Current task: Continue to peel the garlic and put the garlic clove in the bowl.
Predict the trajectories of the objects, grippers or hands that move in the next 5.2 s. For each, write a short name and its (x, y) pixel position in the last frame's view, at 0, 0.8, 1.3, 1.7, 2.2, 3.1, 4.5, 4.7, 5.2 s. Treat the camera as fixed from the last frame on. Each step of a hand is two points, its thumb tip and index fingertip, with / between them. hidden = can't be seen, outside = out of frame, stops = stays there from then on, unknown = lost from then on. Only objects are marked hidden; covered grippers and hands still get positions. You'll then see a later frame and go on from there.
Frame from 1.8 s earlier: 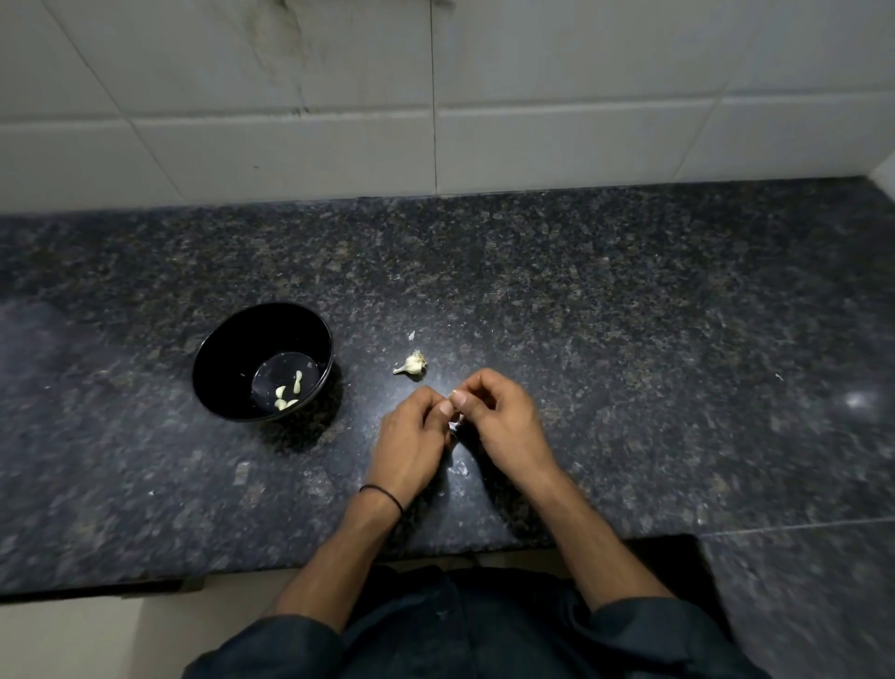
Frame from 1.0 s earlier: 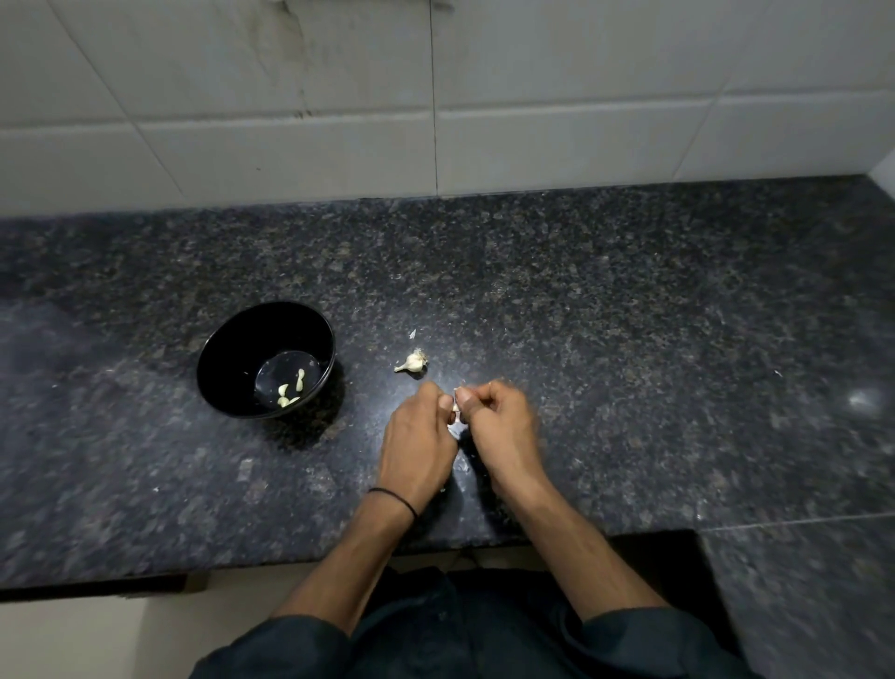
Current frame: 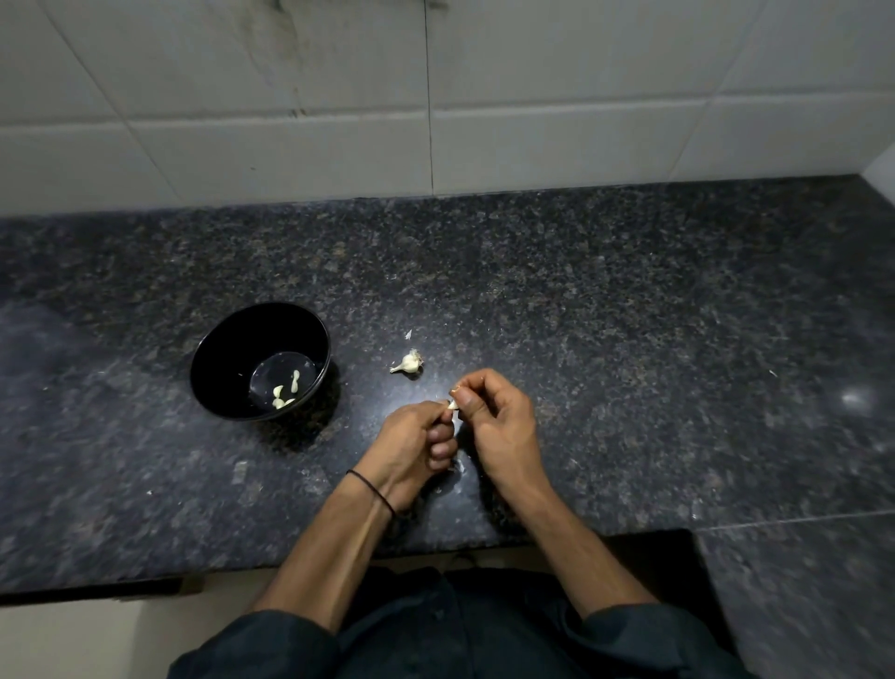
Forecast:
left hand: (444, 411)/(444, 420) (445, 410)/(444, 422) (449, 406)/(455, 424) (440, 384)/(444, 408) (442, 399)/(449, 398) (456, 395)/(462, 399) (451, 394)/(455, 382) stops
right hand: (459, 392)/(458, 402) (457, 396)/(455, 400) (463, 398)/(458, 404) (466, 400)/(460, 406) (475, 400)/(470, 406) (470, 388)/(466, 398) (473, 376)/(467, 382) (461, 389)/(457, 387) (464, 388)/(460, 390)

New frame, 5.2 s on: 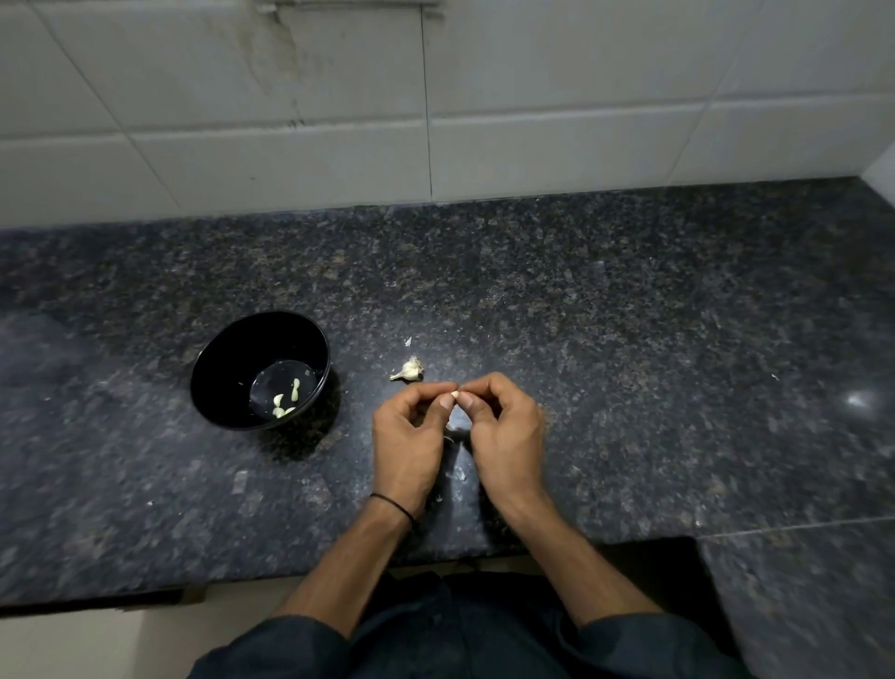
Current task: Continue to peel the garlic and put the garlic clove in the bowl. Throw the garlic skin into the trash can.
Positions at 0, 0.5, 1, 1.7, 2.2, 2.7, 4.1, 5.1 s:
small garlic clove: (454, 396) (462, 400) (465, 400) (424, 400) (403, 405) (384, 409) stops
papery garlic skin: hidden hidden hidden (443, 405) (442, 404) hidden (517, 458) outside
left hand: (447, 399)/(454, 389) (452, 401)/(462, 392) (458, 402)/(465, 389) (416, 402)/(418, 393) (384, 409)/(388, 399) (364, 428)/(369, 406) (427, 441)/(444, 436) outside
right hand: (464, 395)/(460, 397) (476, 384)/(468, 399) (475, 382)/(473, 394) (464, 409)/(459, 412) (478, 409)/(454, 400) (440, 474)/(432, 451) (519, 458)/(526, 440) outside

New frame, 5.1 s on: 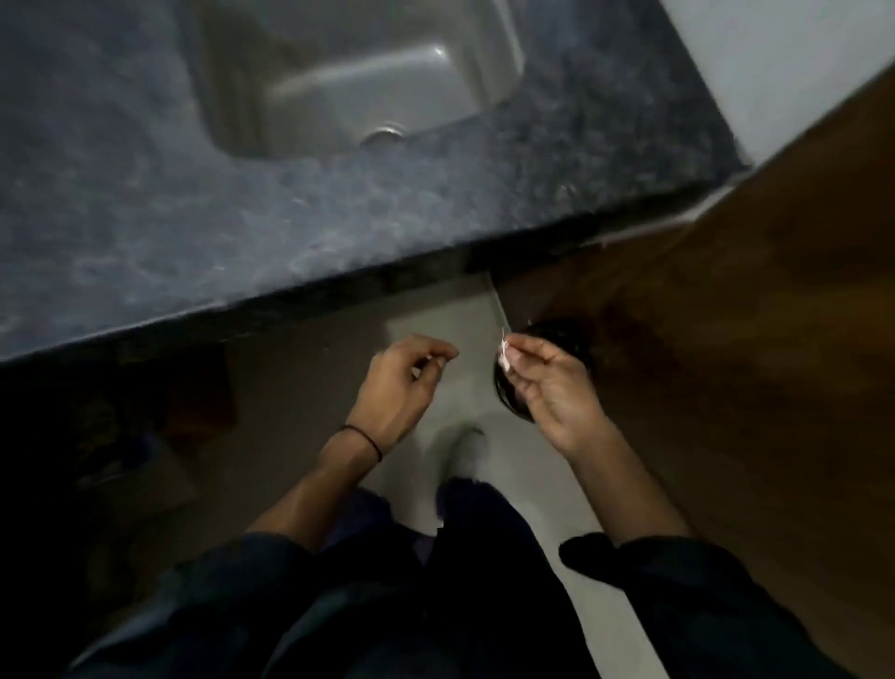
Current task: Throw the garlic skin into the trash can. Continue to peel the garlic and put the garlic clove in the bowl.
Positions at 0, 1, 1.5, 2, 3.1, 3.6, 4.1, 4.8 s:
left hand: (442, 359)/(460, 355) (516, 375)/(520, 376) (513, 374)/(519, 374) (517, 372)/(528, 365) outside outside outside outside
right hand: (512, 357)/(510, 341) (549, 389)/(546, 388) (542, 393)/(538, 387) (545, 382)/(546, 372) outside outside outside outside

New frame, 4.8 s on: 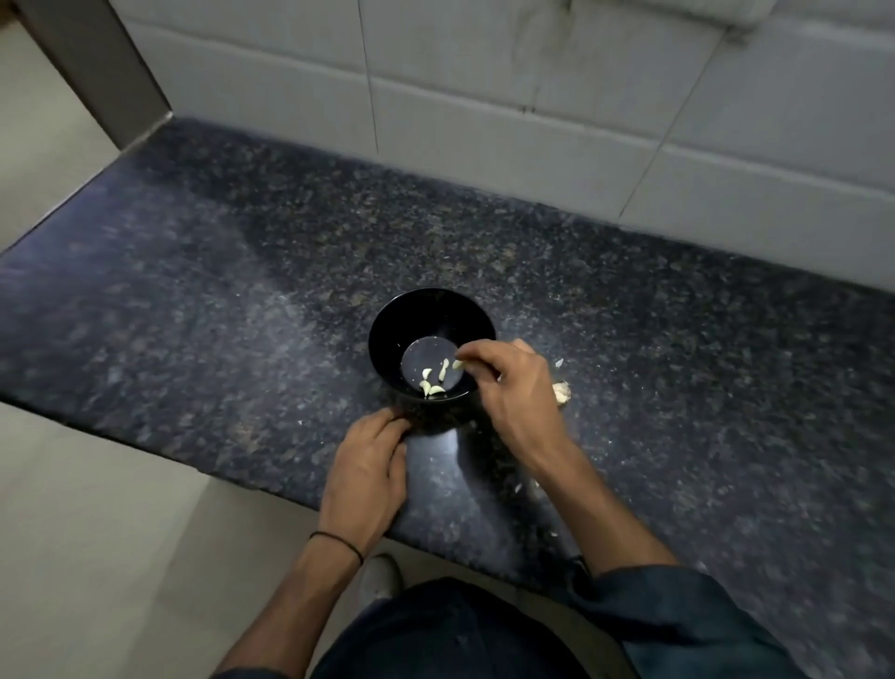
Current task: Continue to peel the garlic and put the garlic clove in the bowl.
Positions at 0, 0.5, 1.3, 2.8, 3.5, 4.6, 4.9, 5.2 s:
small garlic clove: (457, 364) (416, 370) stops
partial garlic bulb with stem: (561, 393) (558, 394) (574, 409) (568, 400) hidden hidden hidden hidden
small garlic clove: hidden hidden hidden (624, 426) (597, 408) (604, 408) stops
left hand: (399, 446)/(405, 427) (434, 450)/(445, 437) (557, 428)/(562, 415) (562, 392)/(570, 391) (593, 408)/(603, 411) (592, 401)/(593, 420) (595, 400)/(595, 419) (603, 403)/(596, 415)
right hand: (470, 363)/(457, 357) (565, 398)/(556, 380) (586, 422)/(589, 405) (628, 425)/(628, 421) (600, 413)/(605, 402) (605, 412)/(602, 416) (605, 414)/(600, 414) (597, 417)/(595, 417)

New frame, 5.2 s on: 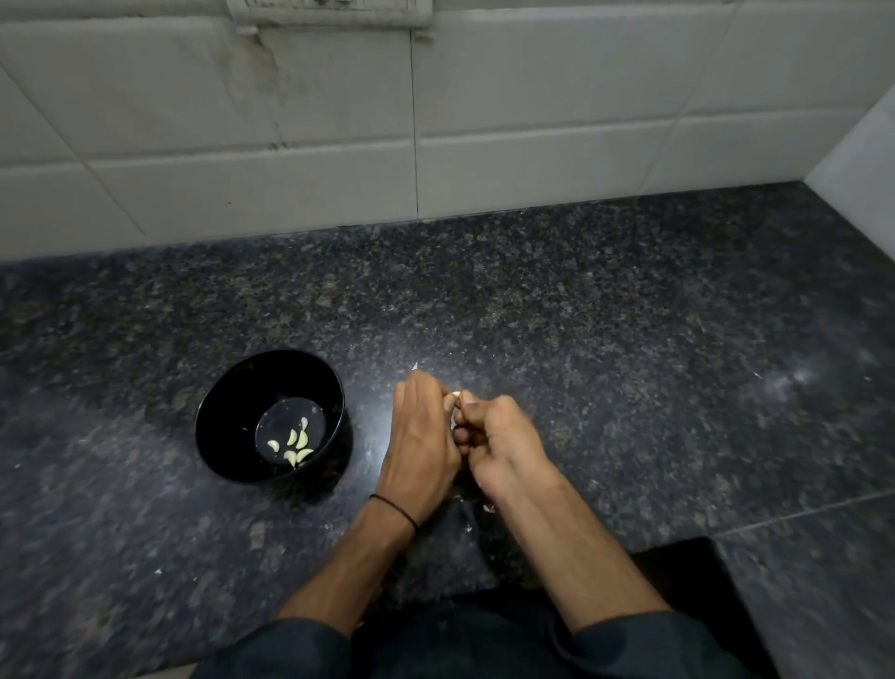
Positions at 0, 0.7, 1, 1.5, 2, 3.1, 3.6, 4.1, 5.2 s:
small garlic clove: (456, 395) (447, 401) (451, 401) (452, 400) (444, 403) (462, 418) (468, 422) (467, 416) (483, 384)
left hand: (448, 394)/(447, 408) (434, 391)/(437, 411) (440, 390)/(438, 415) (438, 389)/(439, 415) (436, 389)/(444, 421) (448, 402)/(462, 433) (456, 407)/(463, 431) (455, 404)/(455, 431) (435, 416)/(445, 420)
right hand: (456, 405)/(450, 408) (450, 389)/(448, 408) (450, 386)/(450, 411) (456, 395)/(448, 411) (472, 403)/(465, 414) (470, 415)/(466, 425) (475, 412)/(475, 419) (476, 404)/(466, 419) (493, 390)/(486, 370)

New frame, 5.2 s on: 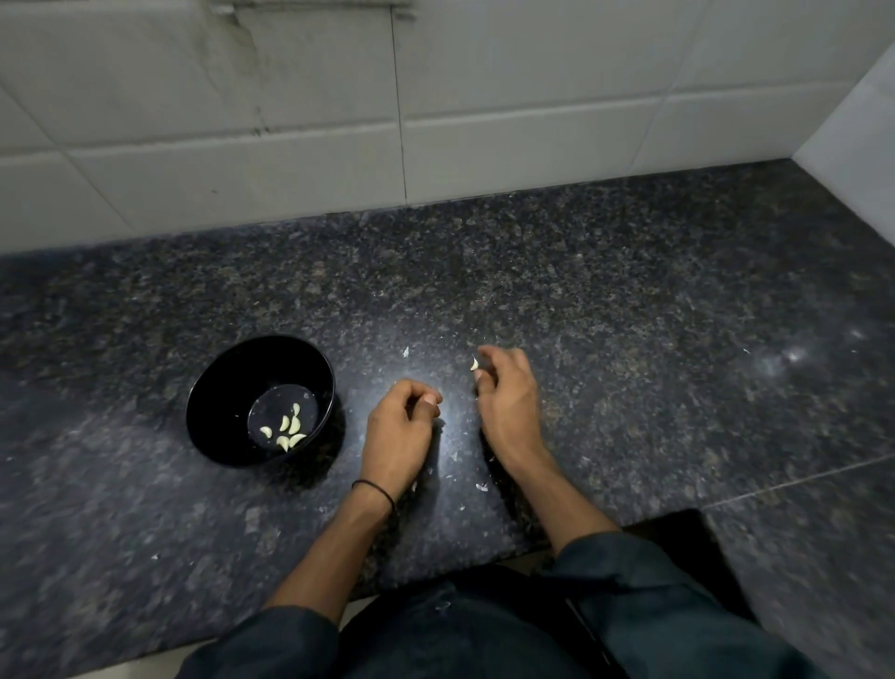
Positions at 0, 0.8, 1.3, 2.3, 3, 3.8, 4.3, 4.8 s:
small garlic clove: (474, 365) (459, 386) (451, 392) (457, 393) (456, 388) (456, 389) stops
left hand: (426, 398)/(437, 401) (450, 392)/(458, 371) (447, 392)/(447, 383) (444, 387)/(453, 387) (445, 374)/(441, 406) (445, 376)/(447, 404) (447, 381)/(443, 411) (448, 389)/(459, 410)
right hand: (484, 371)/(477, 352) (457, 387)/(451, 388) (455, 388)/(451, 394) (470, 380)/(464, 396) (463, 382)/(463, 393) (462, 376)/(463, 400) (465, 378)/(464, 398) (474, 390)/(465, 385)

